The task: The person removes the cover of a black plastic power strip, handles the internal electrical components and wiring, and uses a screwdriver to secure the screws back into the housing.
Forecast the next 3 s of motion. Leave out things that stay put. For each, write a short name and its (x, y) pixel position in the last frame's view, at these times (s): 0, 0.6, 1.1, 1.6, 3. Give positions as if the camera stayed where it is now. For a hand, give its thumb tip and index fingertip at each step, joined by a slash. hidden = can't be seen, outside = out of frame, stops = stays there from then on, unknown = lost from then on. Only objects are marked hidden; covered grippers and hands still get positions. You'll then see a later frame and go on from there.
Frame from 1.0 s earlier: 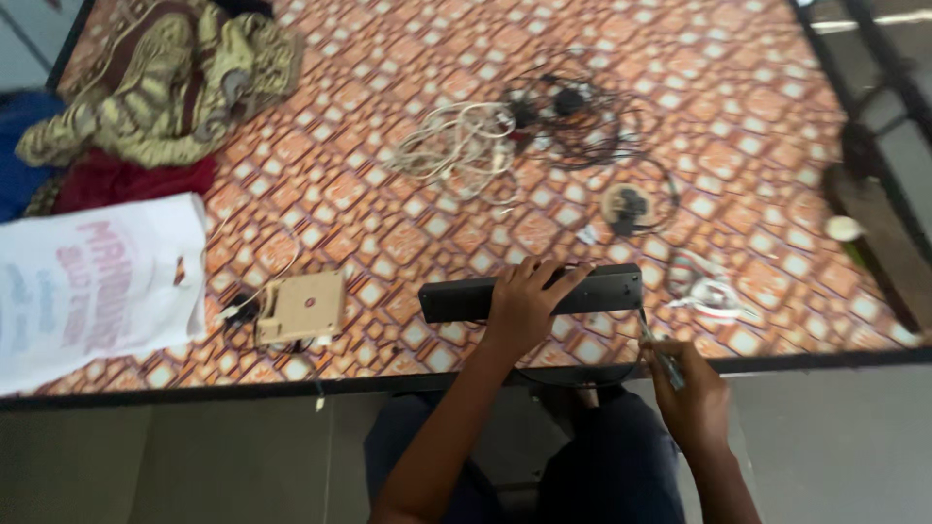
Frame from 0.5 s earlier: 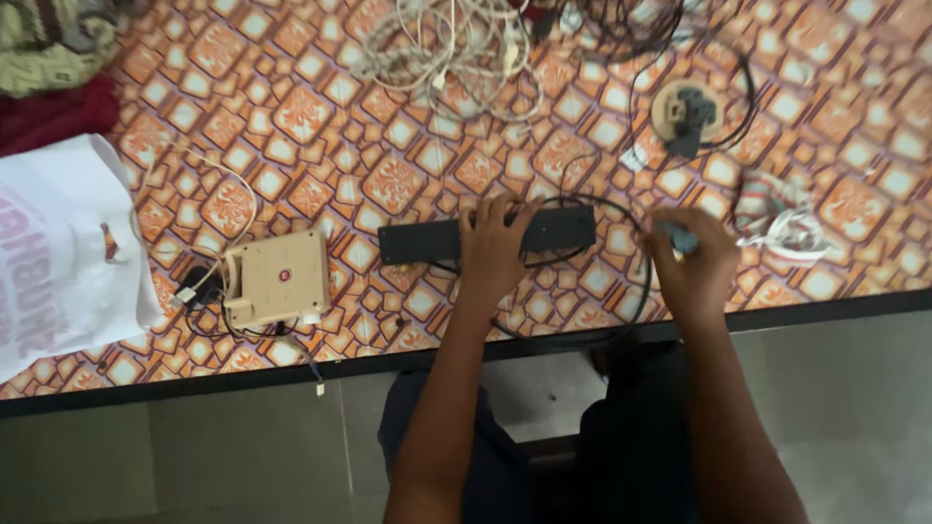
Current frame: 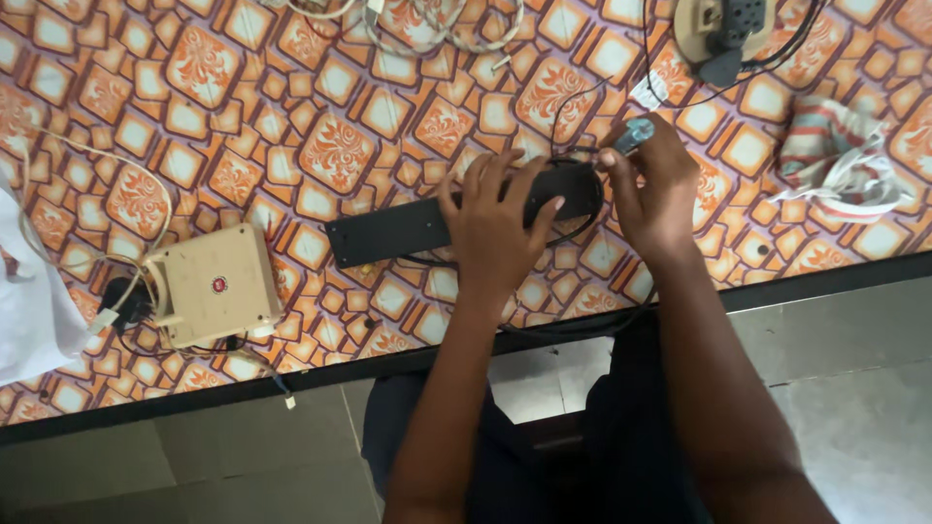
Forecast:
blue-handled screwdriver: (628, 141) (625, 140) (614, 143) (612, 147) (600, 157)
right hand: (611, 147)/(614, 144) (606, 142)/(635, 107) (595, 139)/(624, 120) (597, 146)/(618, 125) (579, 157)/(595, 140)

